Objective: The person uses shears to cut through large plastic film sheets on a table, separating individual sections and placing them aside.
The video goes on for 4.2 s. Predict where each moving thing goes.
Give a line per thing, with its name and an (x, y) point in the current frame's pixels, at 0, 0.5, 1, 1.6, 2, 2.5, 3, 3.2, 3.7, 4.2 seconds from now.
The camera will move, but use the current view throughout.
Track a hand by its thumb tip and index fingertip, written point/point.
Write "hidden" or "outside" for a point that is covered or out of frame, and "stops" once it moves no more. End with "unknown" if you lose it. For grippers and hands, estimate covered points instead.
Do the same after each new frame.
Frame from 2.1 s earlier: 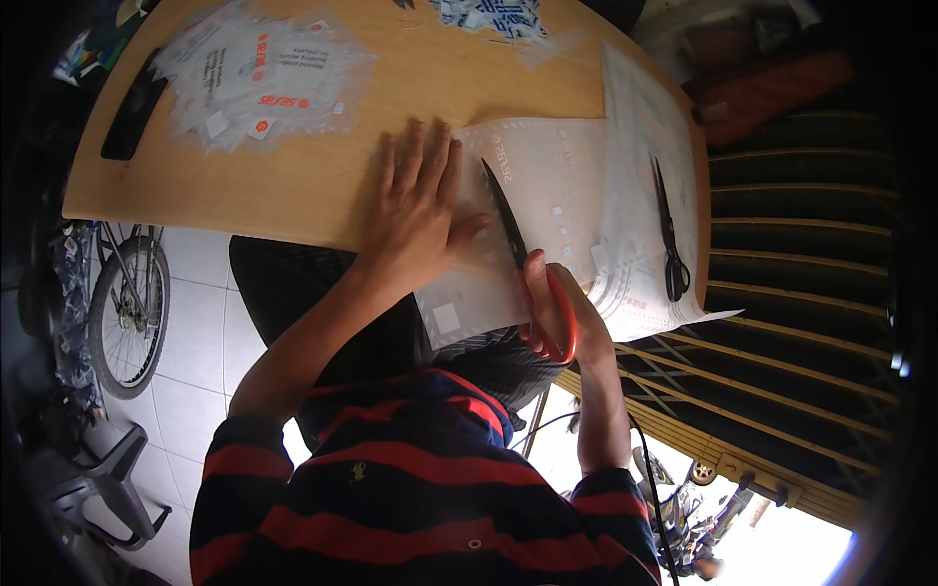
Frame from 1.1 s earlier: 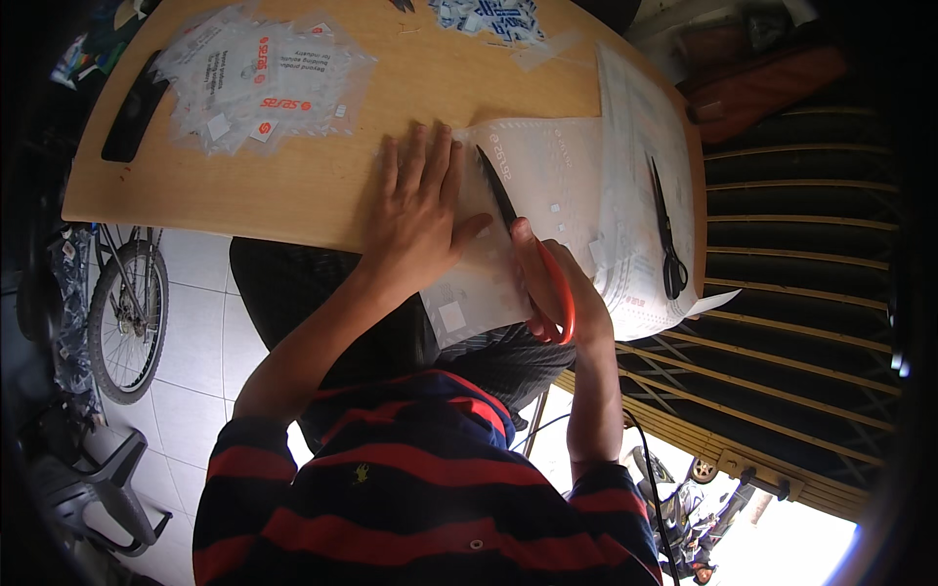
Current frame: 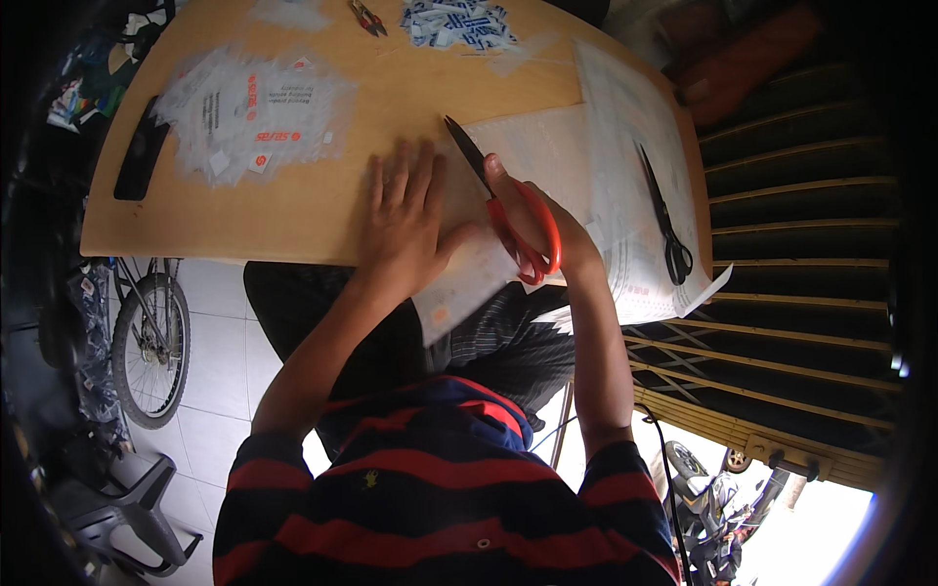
red-handled shears: (501, 202) (540, 269) (508, 338) (500, 336) (501, 335) stops
translucent printed film section: (457, 264) (390, 222) (378, 225) (432, 200) (443, 224) (445, 240) (446, 245) (445, 246) (439, 249) (462, 257)
left hand: (471, 229)/(439, 163) (391, 246)/(390, 204) (361, 258)/(325, 176) (414, 194)/(398, 176) (434, 211)/(416, 188) (437, 224)/(410, 200) (436, 226)/(414, 206) (431, 219)/(410, 207) (431, 215)/(413, 205) (455, 223)/(437, 211)
right hand: (494, 156)/(515, 251) (571, 261)/(536, 320) (530, 362)/(505, 374) (503, 358)/(496, 356) (509, 357)/(494, 357) (515, 356)/(492, 359) (513, 352)/(496, 362) (503, 352)/(493, 363) (499, 354)/(493, 362) (511, 349)/(493, 361)

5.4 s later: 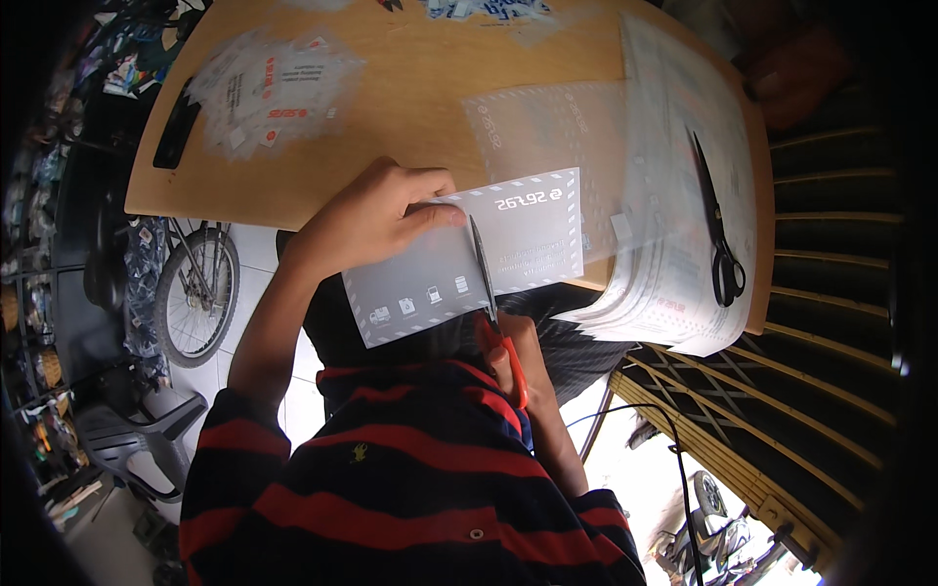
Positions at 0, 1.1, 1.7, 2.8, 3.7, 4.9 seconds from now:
red-handled shears: (495, 319) (506, 281) (503, 262) (588, 314) (573, 325) (551, 356)
large translucent printed film sheet: (575, 152) (575, 152) (575, 152) (575, 152) (575, 152) (536, 163)
translucent printed film section: (462, 255) (440, 233) (434, 219) (521, 207) (284, 92) hidden
left hand: (456, 218)/(434, 208) (468, 188)/(442, 186) (466, 185)/(447, 181) (503, 201)/(535, 130) (316, 100)/(301, 73) (505, 267)/(529, 247)
right hand: (499, 355)/(490, 345) (505, 316)/(499, 324) (474, 279)/(492, 288) (594, 325)/(553, 349) (579, 342)/(546, 361) (557, 388)/(528, 389)

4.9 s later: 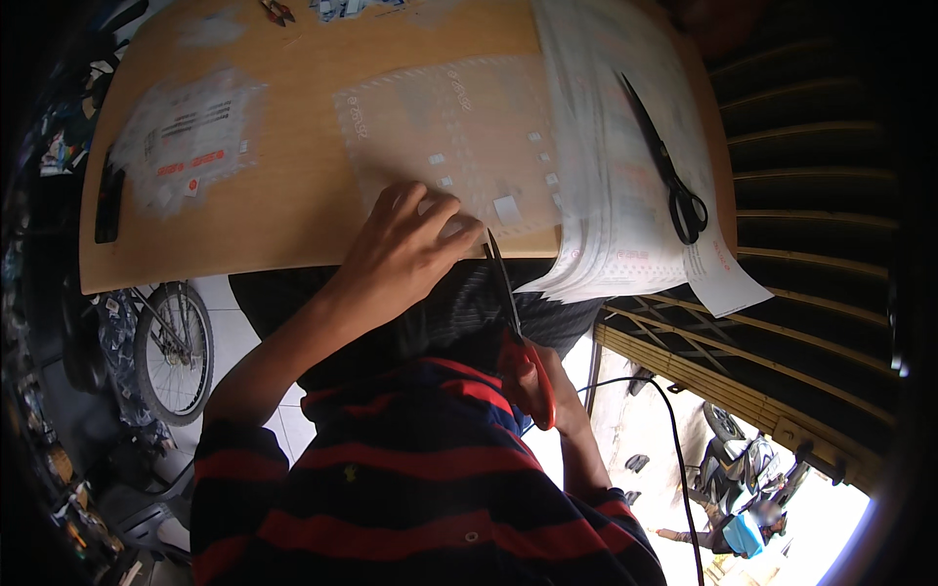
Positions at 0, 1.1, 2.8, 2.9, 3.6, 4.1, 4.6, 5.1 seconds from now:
red-handled shears: (517, 334) (511, 325) (505, 266) (505, 266) (497, 232) (496, 215) (489, 196) (472, 158)
large translucent printed film sheet: (454, 144) (453, 159) (448, 164) (448, 164) (447, 164) (444, 165) (437, 165) (431, 160)
left hand: (449, 255)/(468, 230) (446, 267)/(470, 246) (445, 267)/(471, 254) (445, 267)/(472, 255) (453, 277)/(475, 258) (446, 269)/(466, 257) (446, 267)/(460, 253) (437, 262)/(448, 252)
right hand: (529, 368)/(505, 371) (519, 340)/(508, 380) (504, 255)/(514, 323) (503, 254)/(513, 321) (495, 216)/(501, 292) (488, 196)/(496, 268) (477, 161)/(485, 236) (456, 115)/(476, 200)

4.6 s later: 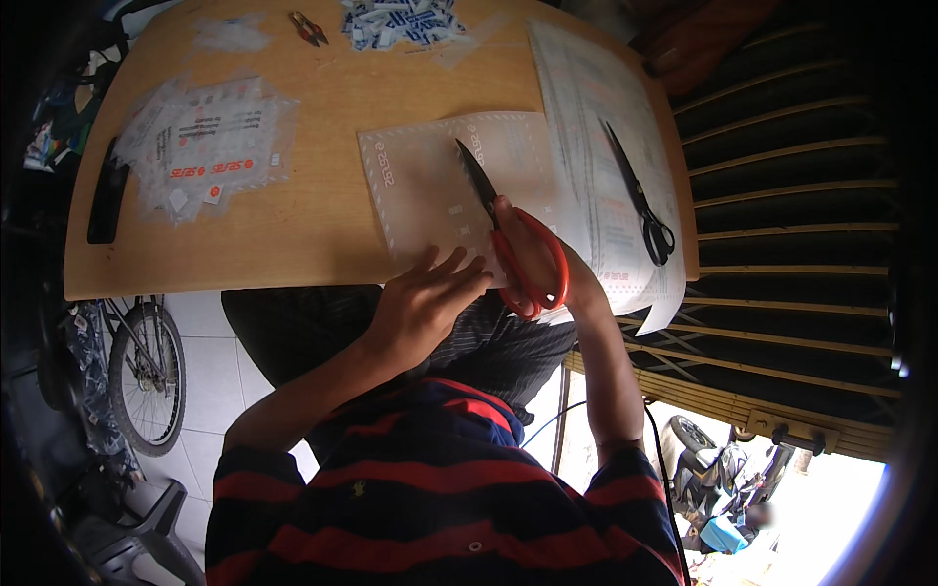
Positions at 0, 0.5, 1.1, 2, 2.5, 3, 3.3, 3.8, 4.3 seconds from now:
red-handled shears: (504, 227) (493, 194) (481, 187) (504, 338) (474, 334) (472, 345) (473, 336) (495, 327) (493, 329)
large translucent printed film sheet: (463, 198) (458, 193) (519, 161) (519, 161) (517, 40) (499, 63) stops
translucent printed film section: hidden hidden (388, 205) (377, 168) (371, 160) (357, 164) (379, 166) (397, 169) (392, 174)
left hand: (464, 289)/(481, 276) (458, 285)/(470, 275) (400, 301)/(416, 296) (410, 179)/(429, 146) (502, 100)/(505, 62) (360, 154)/(373, 84) (372, 176)/(391, 121) (388, 169)/(409, 102) (383, 180)/(415, 117)
right hand: (499, 197)/(497, 262) (483, 156)/(491, 230) (476, 137)/(483, 218) (519, 355)/(496, 375) (473, 349)/(469, 358) (474, 356)/(467, 374) (464, 353)/(468, 366) (489, 341)/(491, 363) (484, 346)/(490, 366)

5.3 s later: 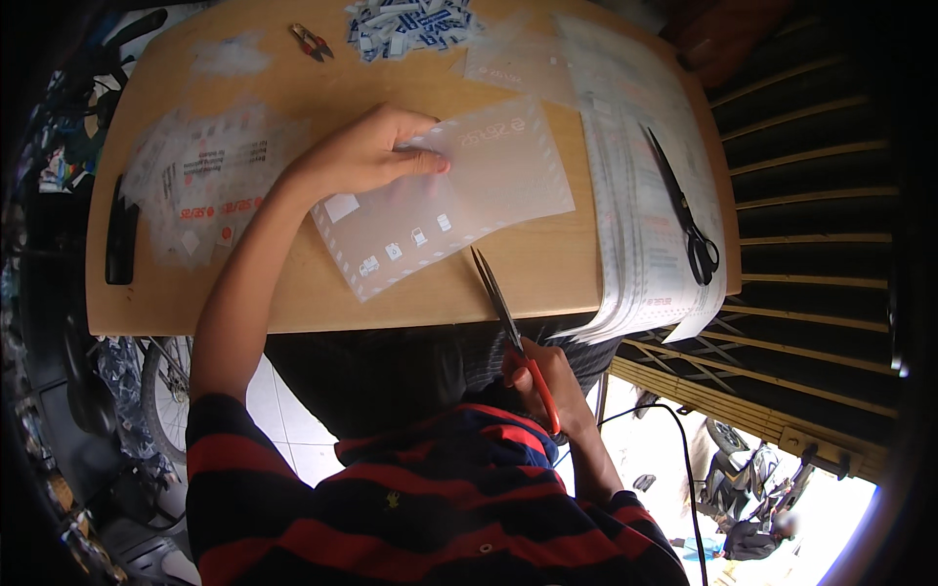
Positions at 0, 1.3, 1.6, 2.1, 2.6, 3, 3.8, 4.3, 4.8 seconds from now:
red-handled shears: (520, 349) (516, 333) (517, 333) (514, 329) stops
translucent printed film section: (446, 190) (453, 214) (449, 216) (452, 218) (452, 218) (455, 230) (459, 236) (465, 259) (462, 252)
left hand: (448, 167)/(440, 165) (466, 188)/(452, 183) (466, 184)/(456, 181) (469, 183)/(457, 183) (466, 184)/(459, 176) (475, 199)/(461, 192) (487, 203)/(470, 197) (499, 200)/(473, 213) (480, 197)/(474, 193)
right hand: (521, 374)/(514, 372) (503, 359)/(517, 365) (501, 357)/(519, 367) (501, 354)/(515, 364) (497, 349)/(514, 364) (513, 354)/(513, 361) (510, 349)/(504, 365) (504, 349)/(505, 365) (496, 350)/(503, 365)

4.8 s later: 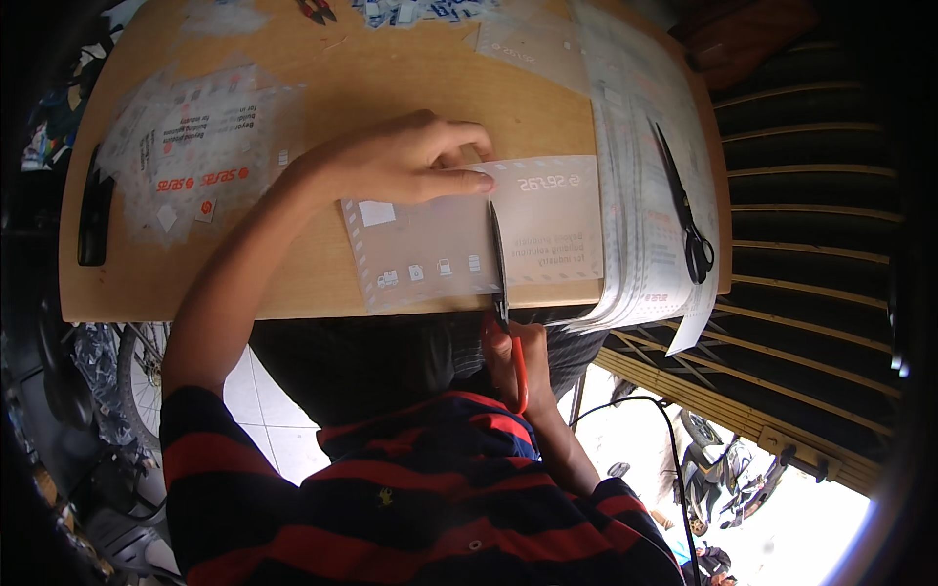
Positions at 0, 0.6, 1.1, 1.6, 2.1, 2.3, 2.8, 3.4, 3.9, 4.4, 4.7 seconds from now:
red-handled shears: (506, 316) (507, 318) (501, 315) (499, 317) (498, 313) (495, 316) (554, 379) (532, 375) (535, 369) (529, 365) (494, 371)
translucent printed film section: (457, 234) (447, 251) (440, 249) (432, 260) (414, 267) (389, 243) (484, 233) (481, 233) (475, 248) (169, 131) hidden
small translucent film piece with logo: hidden hidden hidden hidden (560, 229) (560, 229) (560, 229) (523, 209) (512, 254) (181, 131) hidden
left hand: (488, 179)/(480, 173) (467, 208)/(446, 200) (470, 207)/(450, 200) (467, 215)/(451, 208) (462, 221)/(452, 216) (442, 189)/(426, 185) (530, 192)/(532, 178) (498, 315)/(529, 239) (458, 281)/(497, 265) (141, 147)/(115, 122) (383, 61)/(376, 21)
right hand: (496, 340)/(496, 354) (506, 338)/(493, 354) (493, 338)/(495, 359) (507, 346)/(481, 350) (496, 331)/(485, 354) (493, 340)/(485, 359) (513, 385)/(535, 378) (502, 380)/(521, 379) (507, 372)/(525, 374) (499, 373)/(518, 373) (477, 393)/(494, 381)

